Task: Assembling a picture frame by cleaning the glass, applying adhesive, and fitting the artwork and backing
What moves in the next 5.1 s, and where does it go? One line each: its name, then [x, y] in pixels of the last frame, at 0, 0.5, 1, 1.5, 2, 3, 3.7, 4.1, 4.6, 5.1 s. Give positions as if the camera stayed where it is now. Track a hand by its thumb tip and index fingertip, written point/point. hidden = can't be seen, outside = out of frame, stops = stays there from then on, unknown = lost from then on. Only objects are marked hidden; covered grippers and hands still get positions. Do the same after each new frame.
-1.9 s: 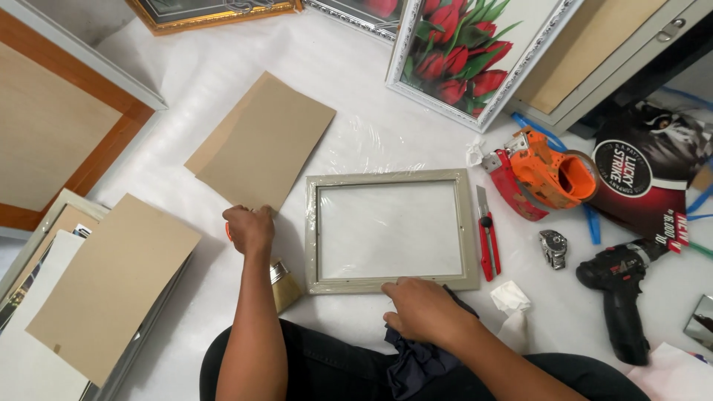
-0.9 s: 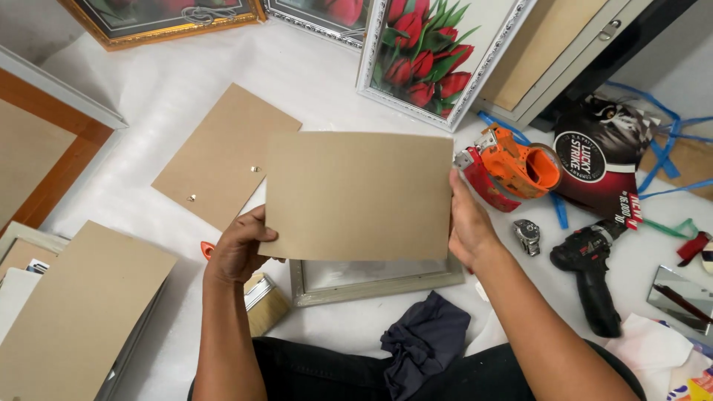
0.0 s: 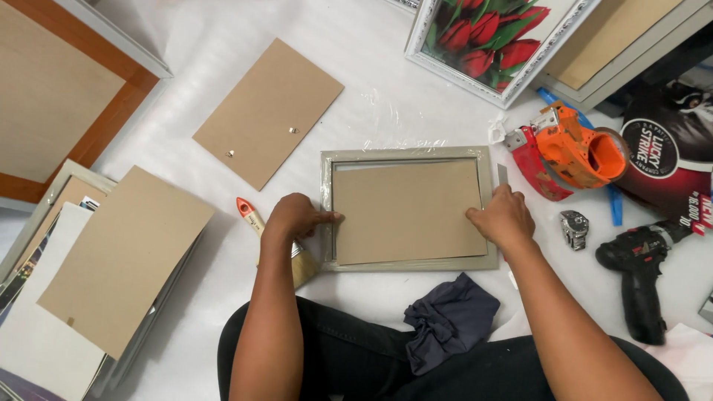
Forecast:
left hand: [340, 218]/[313, 229] [340, 226]/[318, 228] [338, 234]/[319, 220] [339, 234]/[319, 218] [342, 232]/[320, 218] [342, 231]/[321, 217] [343, 231]/[320, 217] [343, 227]/[319, 215] [382, 142]/[375, 121] [408, 121]/[398, 95]
right hand: [474, 212]/[497, 197] [464, 220]/[495, 201] [462, 228]/[493, 201] [464, 229]/[493, 205] [464, 229]/[495, 206] [464, 226]/[496, 204] [464, 226]/[497, 204] [464, 224]/[497, 201] [416, 240]/[429, 214] [420, 229]/[429, 213]

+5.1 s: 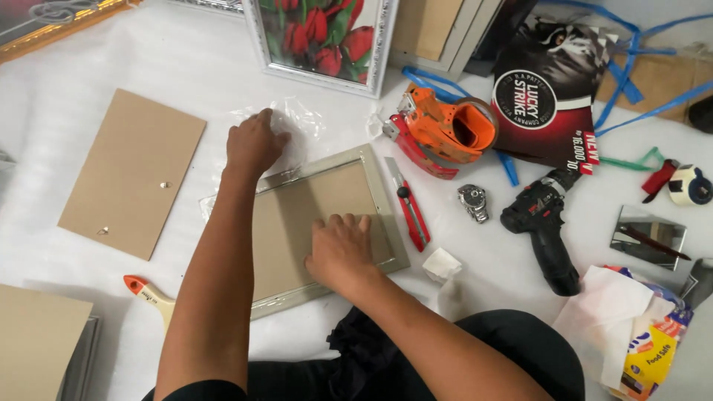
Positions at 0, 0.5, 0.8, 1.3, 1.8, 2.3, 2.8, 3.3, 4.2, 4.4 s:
clear plastic wrap film: [284, 134] [299, 133] [286, 133] [299, 207] [289, 229] [291, 234] stops
left hand: [285, 136]/[266, 112] [288, 142]/[280, 118] [279, 135]/[266, 107] [297, 261]/[300, 251] [303, 293]/[272, 269] [325, 317]/[304, 268] [313, 309]/[307, 258] [322, 309]/[311, 263] [145, 233]/[133, 249] [136, 237]/[132, 252]
right hand: [311, 254]/[323, 229] [313, 243]/[326, 221] [315, 242]/[327, 221] [279, 242]/[283, 220] [325, 256]/[328, 235] [332, 269]/[328, 249] [326, 262]/[322, 222] [323, 266]/[313, 227] stops

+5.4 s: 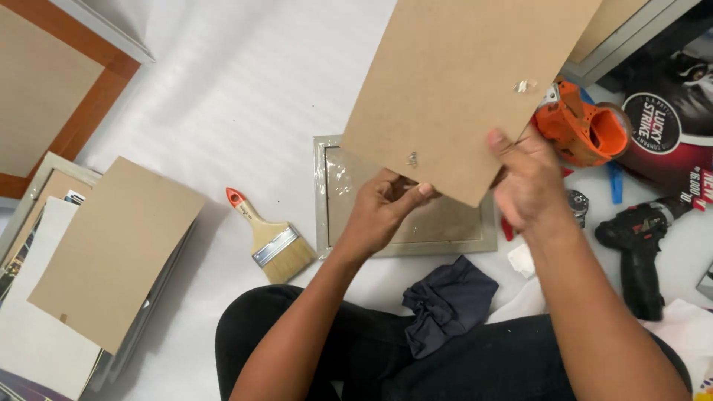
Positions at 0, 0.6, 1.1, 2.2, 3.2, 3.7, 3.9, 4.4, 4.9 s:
brown backing board with metal hangers: [468, 72] [415, 141] [439, 126] [406, 156] [403, 184] [401, 187] stops
left hand: [418, 182]/[409, 164] [340, 152]/[320, 119] [336, 145]/[346, 147] [327, 172]/[321, 169] [324, 197]/[319, 182] [326, 201]/[320, 184] [324, 202]/[318, 186] [320, 202]/[317, 188] [322, 198]/[315, 177]
right hand: [496, 134]/[493, 112] [493, 145]/[487, 132] [519, 116]/[594, 64] [476, 161]/[511, 112] [471, 185]/[491, 141] [467, 187]/[486, 145] [467, 188]/[483, 145] [463, 189]/[471, 152] [462, 195]/[467, 160]

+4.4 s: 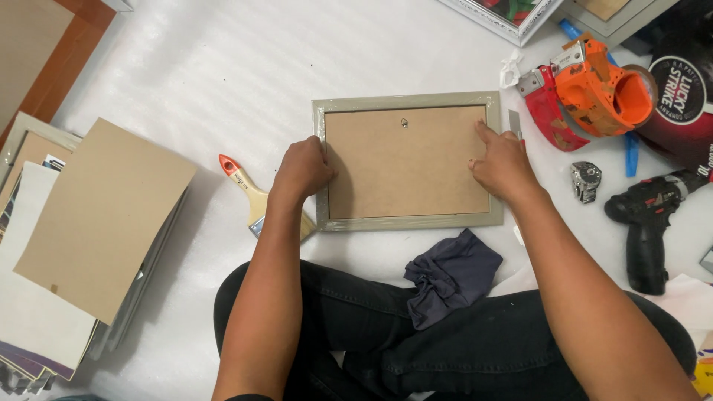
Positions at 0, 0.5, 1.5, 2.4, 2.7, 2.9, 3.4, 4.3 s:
left hand: [325, 175]/[322, 161] [327, 171]/[320, 149] [359, 174]/[361, 137] [394, 214]/[392, 164] [405, 209]/[397, 170] [410, 201]/[400, 169] [396, 195]/[388, 172] [402, 206]/[389, 170]
right hand: [472, 164]/[481, 125] [470, 170]/[478, 134] [430, 193]/[438, 140] [429, 230]/[416, 189] [447, 209]/[440, 186] [483, 171]/[472, 145] [474, 199]/[470, 196] [457, 208]/[463, 206]

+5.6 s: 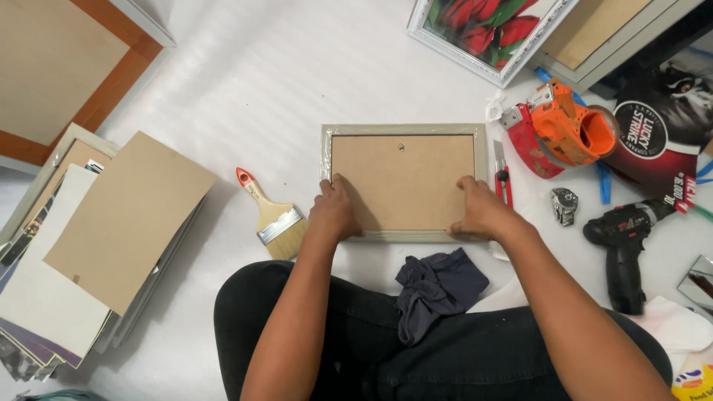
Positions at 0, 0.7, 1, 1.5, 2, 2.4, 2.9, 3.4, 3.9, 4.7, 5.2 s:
paintbrush with orange-tipped wooden handle: [274, 215] [274, 215] [274, 215] [274, 215] [274, 215] [274, 215] [274, 215] [274, 215] [265, 219] [413, 200] [357, 241]
left hand: [360, 233]/[333, 181] [361, 229]/[339, 172] [354, 186]/[347, 156] [359, 176]/[359, 137] [361, 197]/[360, 136] [363, 202]/[358, 137] [357, 198]/[328, 175] [352, 194]/[325, 179] [311, 186]/[281, 177] [426, 198]/[419, 164] [353, 155]/[332, 145]
right hand: [451, 232]/[463, 186] [450, 229]/[458, 189] [453, 201]/[456, 170] [455, 211]/[460, 134] [458, 208]/[457, 137] [456, 209]/[457, 136] [509, 196]/[510, 173] [507, 221]/[513, 223] [495, 202]/[516, 195] [414, 241]/[416, 214] [375, 249]/[357, 231]

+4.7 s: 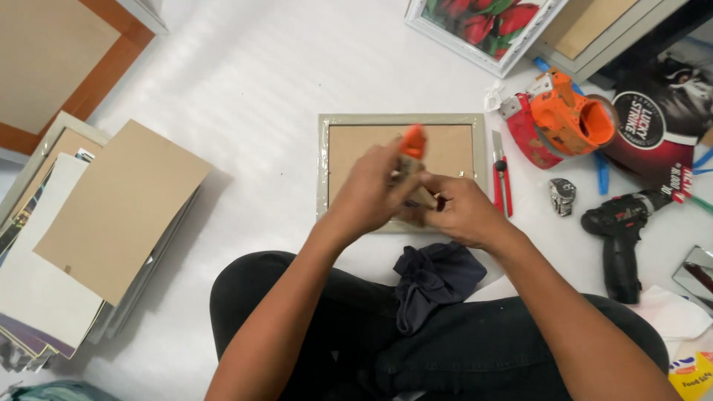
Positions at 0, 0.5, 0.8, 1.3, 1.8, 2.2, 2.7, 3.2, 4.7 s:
paintbrush with orange-tipped wooden handle: [412, 176] [354, 219] [445, 196] [496, 123] [490, 122] [420, 172] [451, 148] [395, 133] [405, 131]
left hand: [425, 175]/[419, 141] [351, 134]/[330, 124] [370, 155]/[354, 131] [371, 160]/[356, 139] [382, 165]/[369, 139] [404, 180]/[409, 157] [426, 164]/[444, 136] [366, 141]/[383, 130] [391, 158]/[385, 154]
right hand: [412, 219]/[414, 193] [372, 229]/[355, 210] [463, 211]/[463, 196] [495, 152]/[508, 156] [486, 145]/[494, 137] [434, 189]/[423, 167] [425, 236]/[436, 230] stops

